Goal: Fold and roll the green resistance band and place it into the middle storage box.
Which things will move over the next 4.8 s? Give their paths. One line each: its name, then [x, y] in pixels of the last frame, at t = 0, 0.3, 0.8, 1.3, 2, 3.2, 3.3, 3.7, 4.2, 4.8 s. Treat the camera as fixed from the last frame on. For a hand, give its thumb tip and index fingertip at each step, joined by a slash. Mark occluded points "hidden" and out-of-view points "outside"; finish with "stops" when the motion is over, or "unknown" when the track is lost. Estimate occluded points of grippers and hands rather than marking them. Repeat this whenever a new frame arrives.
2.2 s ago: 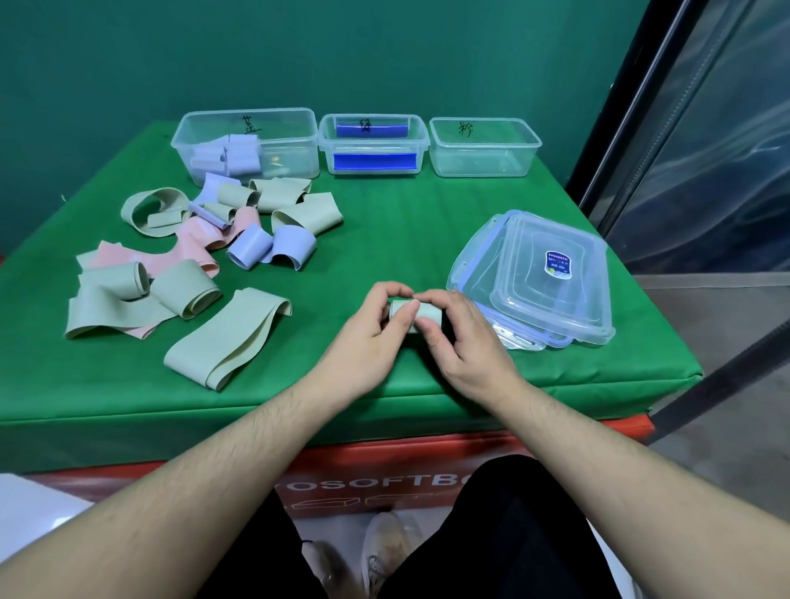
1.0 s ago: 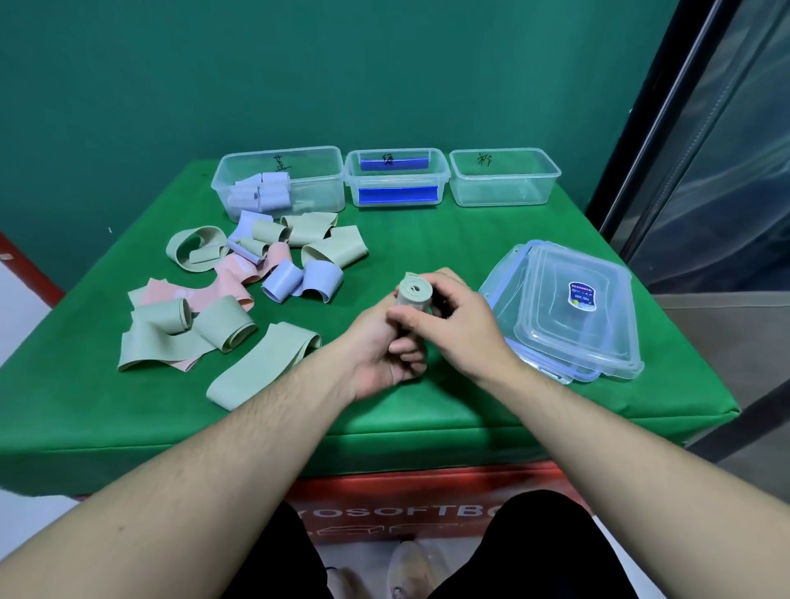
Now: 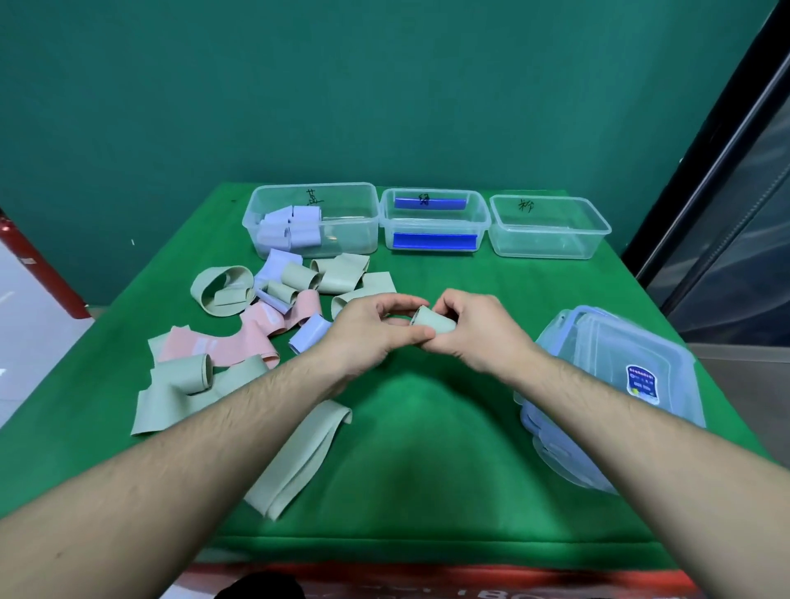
rolled green resistance band: [433, 321] [421, 271] [406, 196] [412, 209] [406, 219] [405, 227] [404, 227] [399, 227] [404, 223] [404, 223]
left hand: [429, 333]/[425, 306] [413, 280]/[410, 267] [399, 199]/[396, 198] [393, 226]/[397, 212] [392, 222]/[398, 219] [395, 224]/[397, 216] [395, 224]/[397, 217] [397, 226]/[398, 212] [389, 240]/[387, 244] [369, 324]/[376, 293]
right hand: [417, 343]/[435, 329] [399, 290]/[419, 281] [409, 204]/[408, 200] [417, 211]/[423, 206] [411, 224]/[413, 221] [405, 224]/[412, 223] [405, 224]/[411, 224] [405, 223]/[412, 222] [425, 201]/[429, 208] [387, 299]/[392, 305]

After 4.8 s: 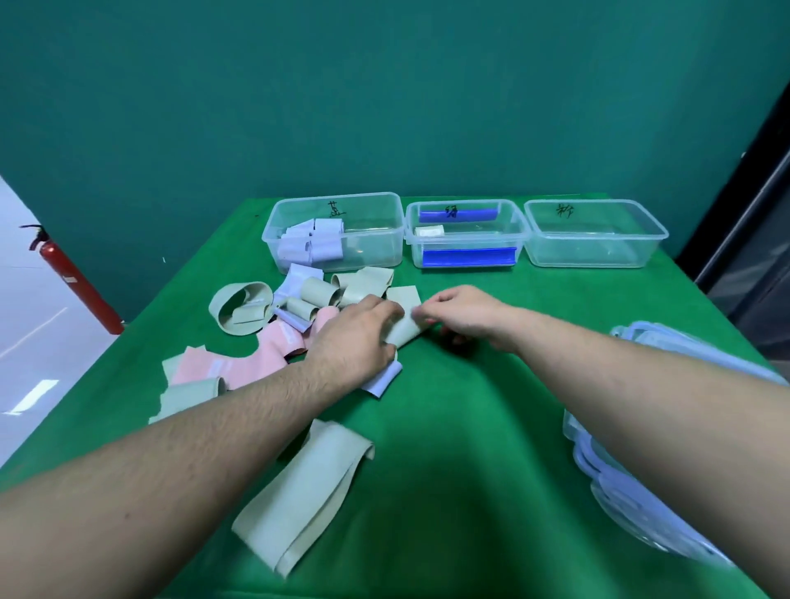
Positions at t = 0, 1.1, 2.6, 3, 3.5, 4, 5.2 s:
green resistance band: [402, 315] [462, 474] [473, 439] [474, 448] [469, 423] stops
left hand: [393, 344]/[400, 310] [442, 426]/[441, 398] [477, 446]/[484, 435] [489, 597]/[480, 556] [478, 535]/[481, 529] [465, 517]/[472, 514] [470, 516]/[474, 505]
right hand: [412, 316]/[418, 323] [472, 459]/[453, 435] [484, 440]/[475, 421] [496, 598]/[489, 548] [494, 537]/[489, 524] [494, 511]/[500, 510] [497, 512]/[493, 508]

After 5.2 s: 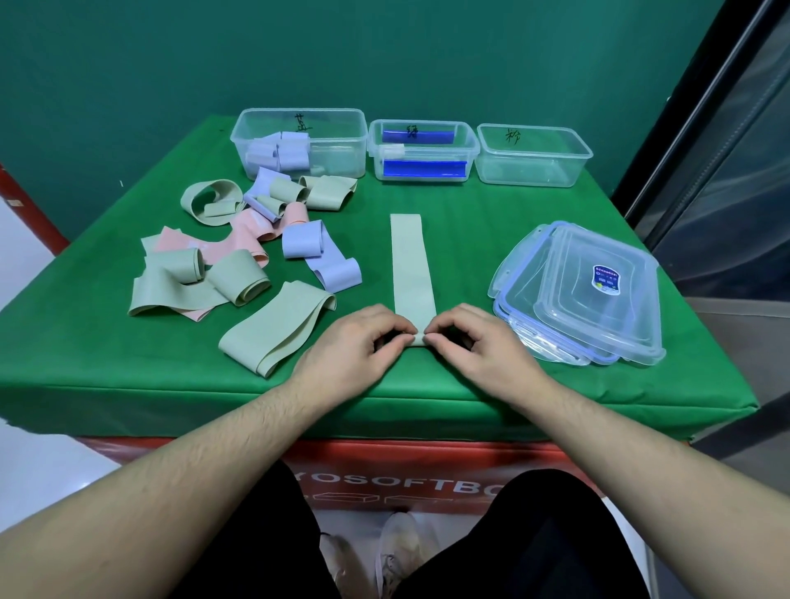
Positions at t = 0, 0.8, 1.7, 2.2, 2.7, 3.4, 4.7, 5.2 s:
green resistance band: [412, 282] [413, 278] [417, 282] [417, 281] [421, 291] [421, 286] [423, 312] [424, 306]
left hand: [410, 337]/[413, 333] [411, 336]/[411, 326] [410, 334]/[412, 324] [406, 332]/[409, 315] [408, 341]/[411, 330] [406, 330]/[409, 317] [412, 363]/[413, 345] [413, 349]/[409, 335]
right hand: [430, 337]/[427, 334] [429, 339]/[422, 323] [431, 337]/[423, 321] [429, 335]/[420, 316] [434, 345]/[430, 332] [433, 333]/[426, 320] [431, 361]/[428, 343] [432, 350]/[427, 334]

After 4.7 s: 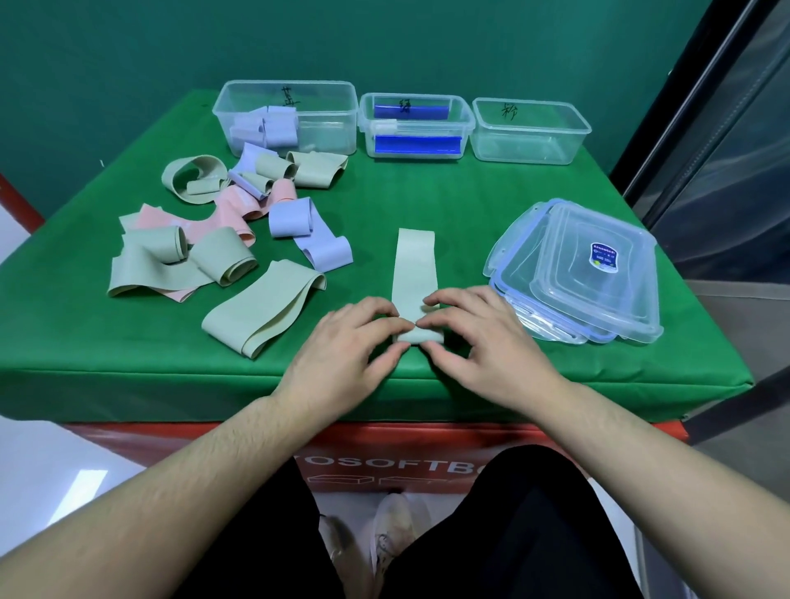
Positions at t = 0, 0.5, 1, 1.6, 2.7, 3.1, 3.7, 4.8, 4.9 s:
green resistance band: [416, 290] [417, 284] [416, 281] [418, 279] [416, 268] [419, 278] [418, 285] [404, 290] [404, 288]
left hand: [405, 343]/[406, 325] [406, 329]/[402, 314] [403, 321]/[399, 302] [401, 320]/[405, 299] [407, 301]/[410, 273] [402, 303]/[410, 272] [402, 317]/[409, 289] [394, 330]/[398, 304] [395, 322]/[397, 296]
right hand: [424, 340]/[422, 323] [426, 329]/[420, 314] [419, 317]/[413, 291] [420, 307]/[420, 302] [423, 302]/[423, 279] [427, 312]/[423, 287] [419, 323]/[421, 299] [430, 320]/[425, 299] [428, 313]/[422, 295]

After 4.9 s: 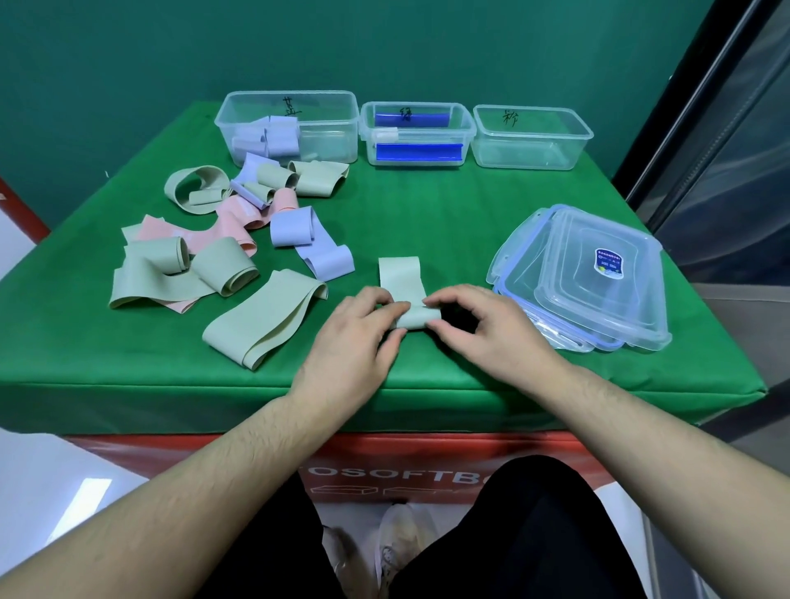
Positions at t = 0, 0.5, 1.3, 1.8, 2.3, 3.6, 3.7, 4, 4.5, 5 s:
green resistance band: [406, 296] [405, 290] [412, 310] [420, 326] [423, 319] [421, 307] [422, 302] [423, 291] [433, 274] [406, 238]
left hand: [397, 331]/[400, 305] [399, 317]/[397, 300] [402, 333]/[401, 316] [406, 345]/[405, 327] [413, 336]/[413, 322] [401, 321]/[410, 294] [404, 320]/[413, 289] [408, 301]/[419, 274] [406, 265]/[420, 260] [372, 223]/[424, 232]
right hand: [431, 322]/[425, 303] [420, 315]/[416, 293] [422, 332]/[421, 310] [428, 343]/[424, 317] [423, 332]/[425, 316] [427, 314]/[425, 294] [427, 314]/[425, 289] [428, 301]/[426, 274] [413, 276]/[427, 255] [377, 258]/[390, 207]

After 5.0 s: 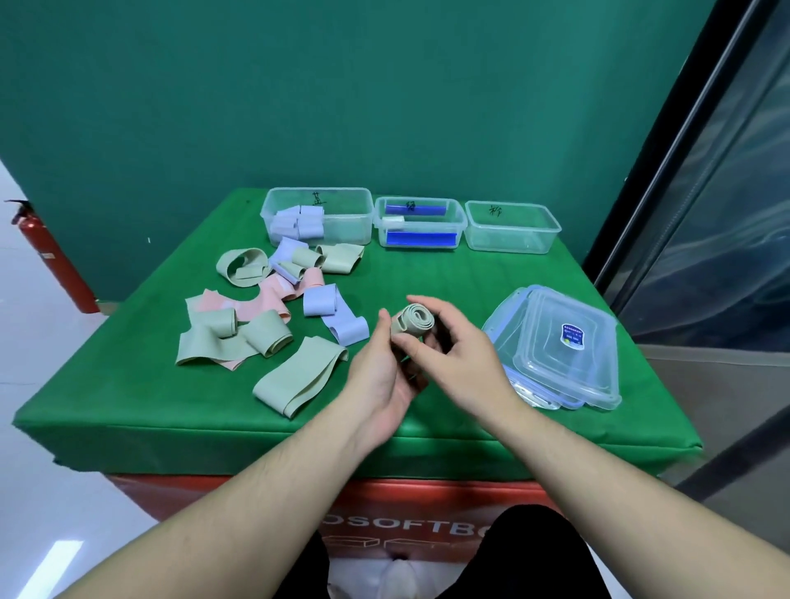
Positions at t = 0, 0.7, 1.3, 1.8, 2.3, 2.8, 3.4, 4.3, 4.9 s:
green resistance band: [413, 322] [415, 318] [424, 291] [424, 240] [404, 205] [397, 192] [394, 217] stops
left hand: [389, 310]/[426, 316] [405, 294]/[428, 321] [424, 280]/[435, 283] [410, 230]/[421, 230] [400, 206]/[399, 203] [395, 193]/[391, 189] [384, 202]/[395, 208] [386, 209]/[390, 220] [386, 209]/[389, 222]
right hand: [394, 338]/[403, 304] [394, 338]/[392, 304] [409, 311]/[403, 281] [416, 262]/[410, 228] [394, 221]/[393, 199] [400, 199]/[409, 183] [397, 226]/[410, 208] [395, 227]/[409, 214] [397, 228]/[408, 215]

